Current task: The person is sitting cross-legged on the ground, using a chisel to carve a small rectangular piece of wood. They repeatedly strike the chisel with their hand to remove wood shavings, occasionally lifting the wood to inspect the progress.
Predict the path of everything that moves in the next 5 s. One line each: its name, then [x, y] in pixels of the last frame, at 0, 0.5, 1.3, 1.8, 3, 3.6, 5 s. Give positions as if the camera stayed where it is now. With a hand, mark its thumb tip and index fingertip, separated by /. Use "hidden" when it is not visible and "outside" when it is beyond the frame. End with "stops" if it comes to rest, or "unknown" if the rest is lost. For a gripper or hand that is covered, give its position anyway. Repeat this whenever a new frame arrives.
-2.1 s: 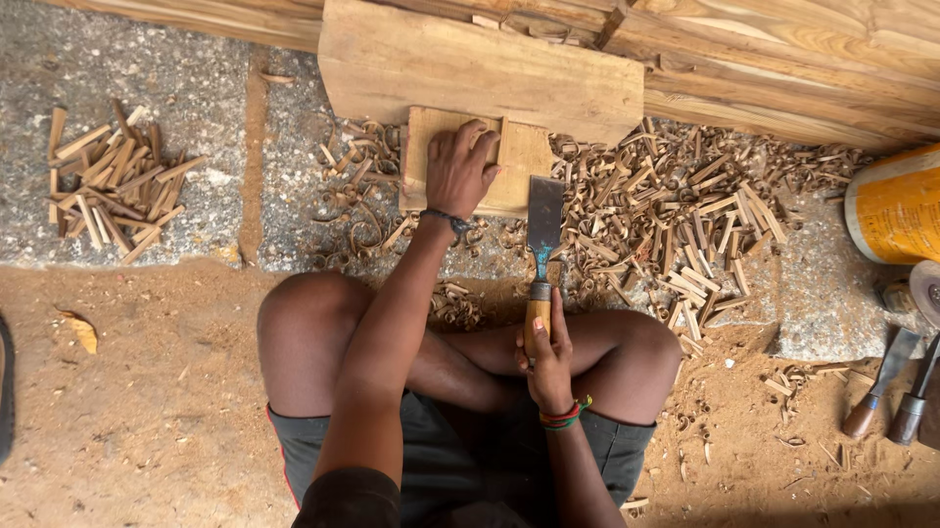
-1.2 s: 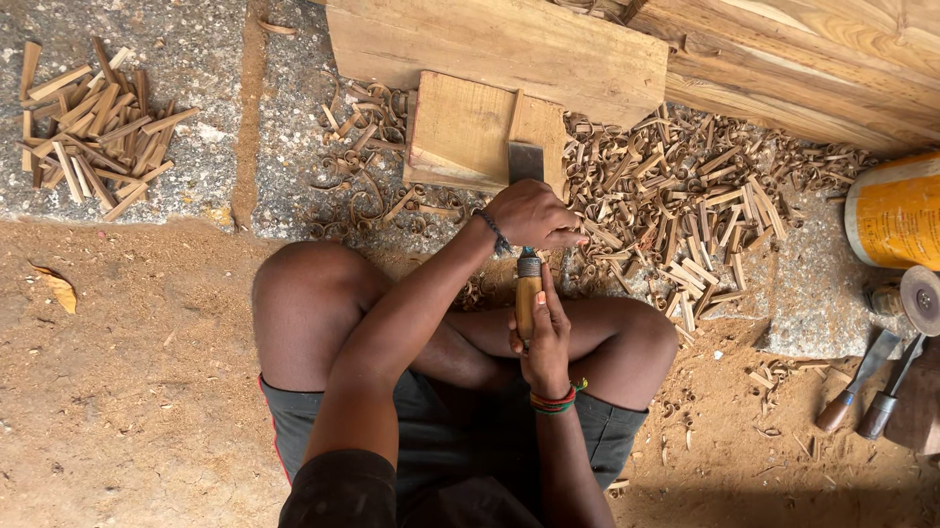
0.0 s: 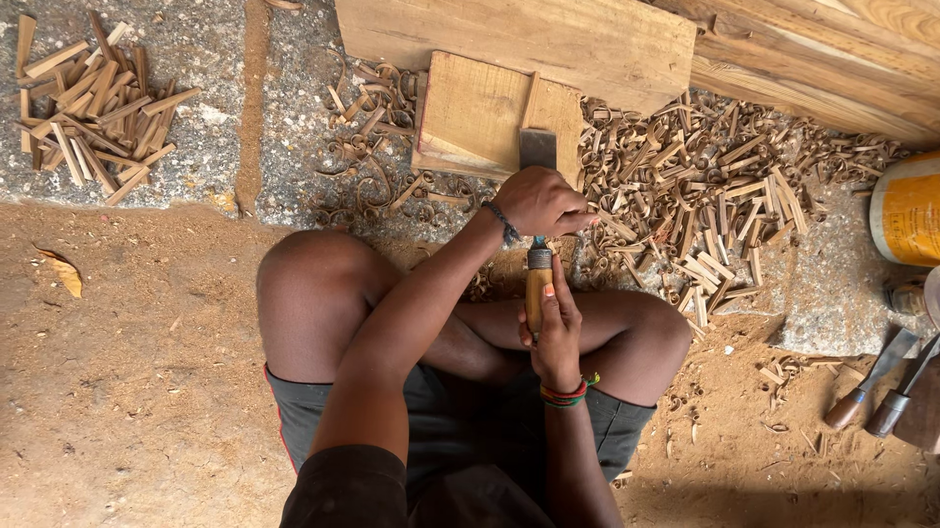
wide chisel with wooden handle: [539, 235] [532, 222] [544, 176] [570, 221] [543, 233] [542, 225] [543, 180]
left hand: [594, 220]/[562, 220] [591, 212]/[563, 207] [606, 179]/[574, 170] [619, 226]/[602, 220] [596, 222]/[568, 222] [595, 214]/[567, 212] [601, 188]/[575, 175]
right hand: [549, 285]/[553, 255] [536, 272]/[545, 242] [557, 225]/[558, 200] [587, 272]/[584, 241] [556, 283]/[557, 254] [554, 274]/[557, 246] [553, 227]/[554, 200]

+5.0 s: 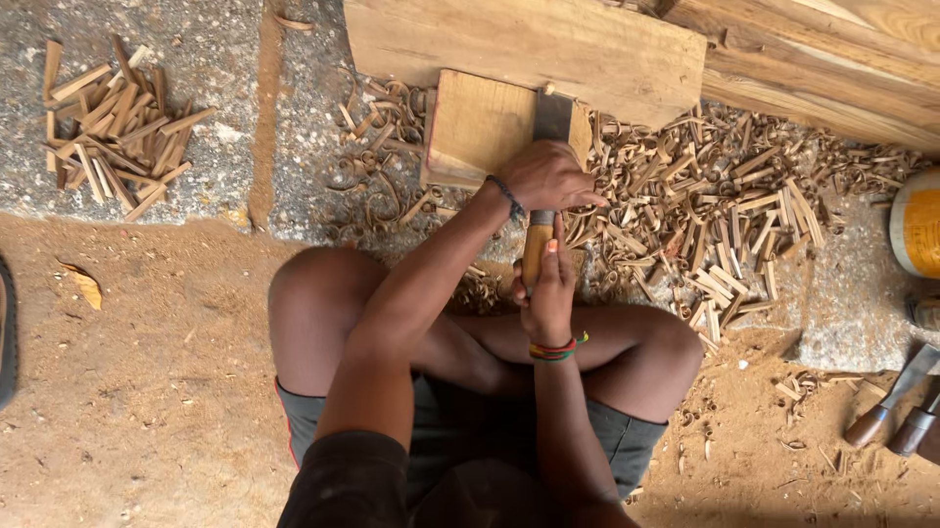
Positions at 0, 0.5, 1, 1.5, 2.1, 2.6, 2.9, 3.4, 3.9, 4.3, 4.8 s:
wide chisel with wooden handle: [545, 197] [626, 236] [589, 259] [580, 244] [550, 242] [542, 238] [539, 226] [548, 200] [532, 193] [688, 226] [576, 241]
left hand: [602, 204]/[577, 191] [522, 159]/[507, 115] [528, 153]/[520, 127] [543, 153]/[530, 93] [598, 231]/[565, 226] [586, 217]/[555, 217] [585, 211]/[561, 209] [595, 201]/[572, 191] [577, 195]/[576, 174] [511, 149]/[503, 121] [519, 155]/[507, 127]
right hand: [554, 243]/[556, 216] [623, 294]/[631, 265] [585, 313]/[602, 284] [582, 302]/[595, 272] [568, 295]/[569, 266] [554, 289]/[557, 259] [547, 274]/[553, 247] [548, 250]/[557, 226] [545, 237]/[548, 209] [684, 291]/[693, 258] [582, 298]/[592, 270]

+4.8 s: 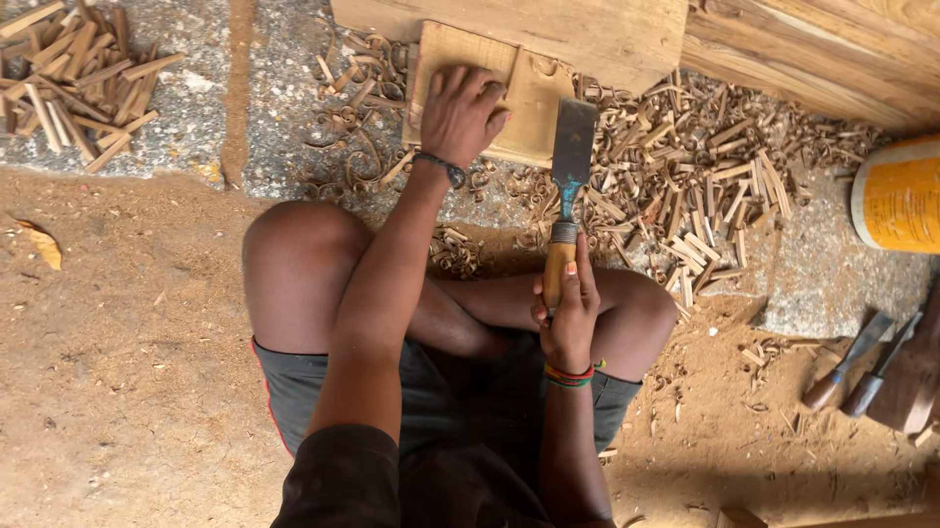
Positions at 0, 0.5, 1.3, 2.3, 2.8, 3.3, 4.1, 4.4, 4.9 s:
wide chisel with wooden handle: [567, 204] [523, 206] [525, 171] [629, 199] [590, 223] [537, 210] [526, 208] [514, 210] [501, 194]
thin wooden peg: [513, 73] [520, 73] [520, 73] [520, 73] [519, 78] [373, 30] hidden hidden hidden
left hand: [506, 115]/[495, 85] [589, 185]/[593, 135] [592, 174]/[577, 148] [534, 106]/[508, 56] [496, 97]/[492, 85] [340, 71]/[339, 58] [41, 124]/[15, 93] [140, 142]/[143, 134] [584, 173]/[579, 160]
right hand: [573, 263]/[582, 234] [540, 258]/[540, 229] [540, 225]/[542, 198] [626, 254]/[632, 227] [579, 283]/[597, 251] [536, 265]/[551, 232] [519, 263]/[512, 267] [518, 265]/[507, 267] [481, 262]/[477, 258]

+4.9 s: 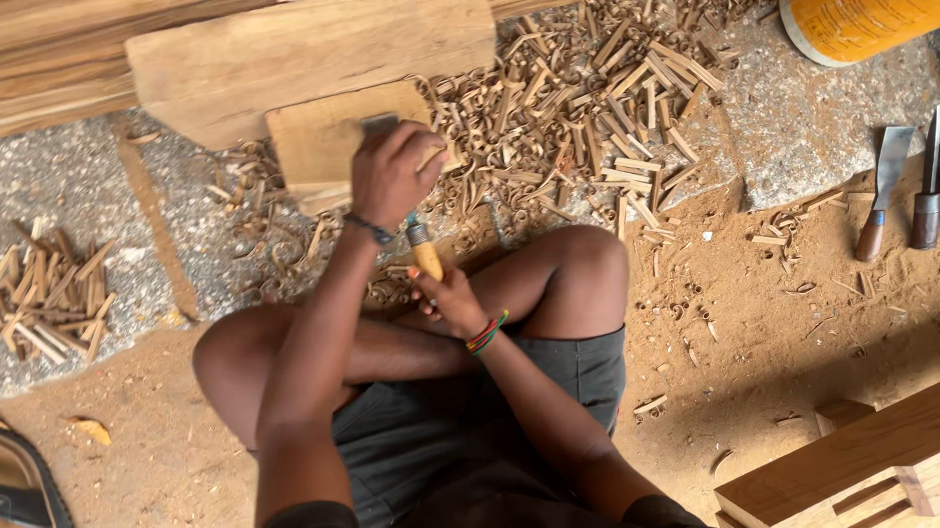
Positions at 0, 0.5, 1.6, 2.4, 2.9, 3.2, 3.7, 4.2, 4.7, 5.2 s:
wide chisel with wooden handle: [407, 205] [409, 213] [443, 190] [444, 184] [443, 196] [442, 195] [442, 197] [438, 195] [444, 199] [443, 201]
thin wooden peg: hidden hidden [328, 126] [345, 92] [350, 108] [349, 107] [370, 113] stops
left hand: [444, 155]/[433, 147] [535, 89]/[520, 85] [352, 134]/[338, 135] [390, 97]/[357, 89] [392, 129]/[370, 109] [386, 124]/[377, 98] [372, 114]/[380, 107] [386, 106]/[371, 111] [388, 109]/[354, 93] [401, 133]/[369, 105]
right hand: [413, 272]/[417, 270] [418, 281]/[427, 262] [452, 240]/[453, 247] [448, 243]/[450, 244] [445, 254]/[448, 249] [437, 255]/[445, 251] [437, 257]/[448, 254] [433, 255]/[442, 256] [448, 259]/[448, 255] [443, 262]/[456, 239]

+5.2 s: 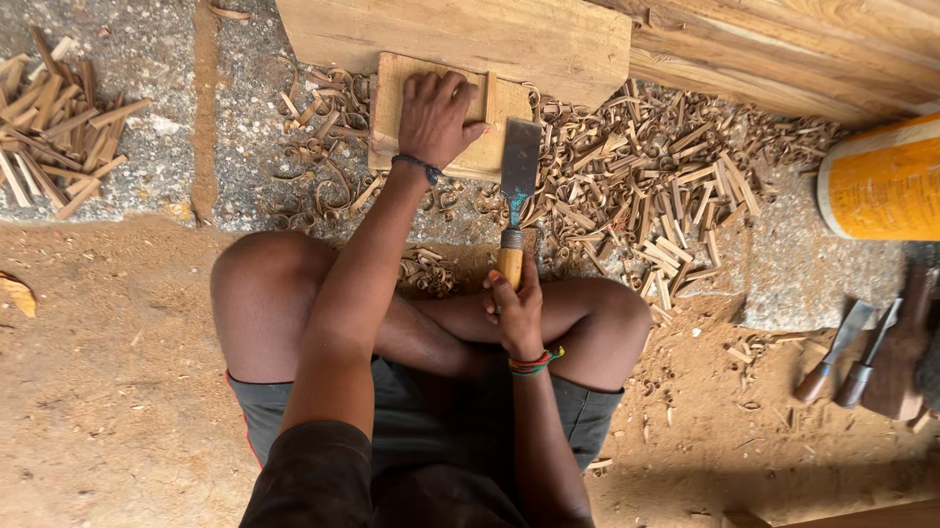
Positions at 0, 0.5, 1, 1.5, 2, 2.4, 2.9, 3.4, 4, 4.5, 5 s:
wide chisel with wooden handle: [514, 214] [517, 229] [514, 232] [511, 227] [509, 215] [508, 189] [534, 205] [515, 244] [514, 231] [512, 229] [509, 204]
left hand: [485, 130]/[467, 91] [531, 161]/[525, 93] [564, 238]/[535, 227] [559, 223]/[535, 220] [558, 206]/[530, 207] [560, 196]/[531, 194] [578, 204]/[572, 199] [564, 245]/[539, 235] [567, 228]/[550, 217] [564, 222]/[533, 216] [562, 195]/[535, 195]
right hand: [494, 272]/[508, 254] [523, 280]/[528, 249] [534, 279]/[531, 250] [531, 274]/[529, 246] [517, 259]/[521, 231] [513, 242]/[520, 217] [546, 249]/[547, 220] [529, 290]/[530, 260] [529, 279]/[529, 249] [528, 274]/[528, 245] [518, 248]/[522, 221]

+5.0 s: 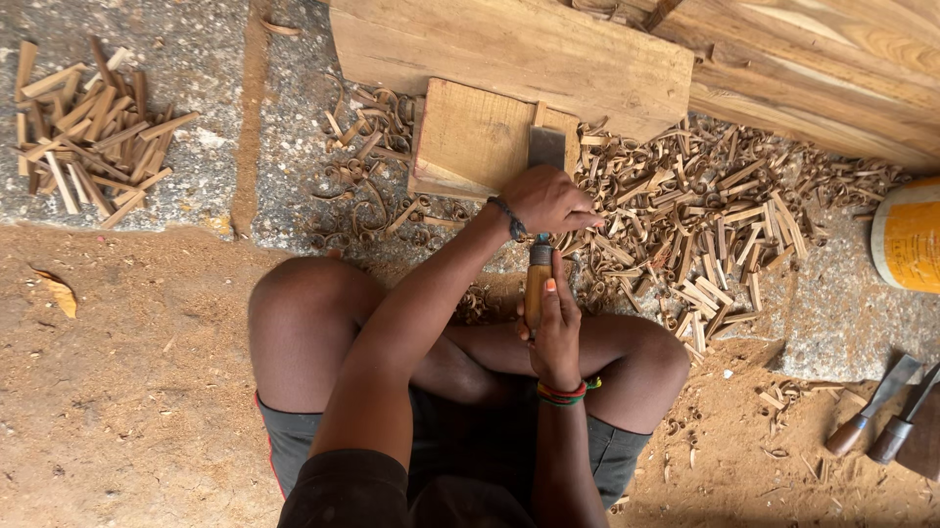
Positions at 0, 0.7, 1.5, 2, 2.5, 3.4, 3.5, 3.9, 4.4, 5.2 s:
wide chisel with wooden handle: [542, 230] [556, 221] [552, 270] [553, 267] [544, 260] [532, 242] [535, 243] [537, 209] [546, 207] [555, 254]
left hand: [598, 224]/[569, 221] [592, 224]/[576, 209] [524, 159]/[508, 135] [518, 148]/[509, 124] [591, 240]/[607, 192] [588, 223]/[566, 221] [587, 221]/[554, 219] [589, 206]/[558, 207] [603, 205]/[579, 194] [612, 250]/[596, 240]
right hand: [551, 281]/[555, 250] [566, 270]/[572, 237] [549, 324]/[565, 290] [552, 321]/[565, 288] [552, 316]/[560, 282] [537, 296]/[547, 265] [537, 294]/[547, 263] [531, 268]/[543, 238] [563, 252]/[565, 223] [567, 310]/[573, 276]

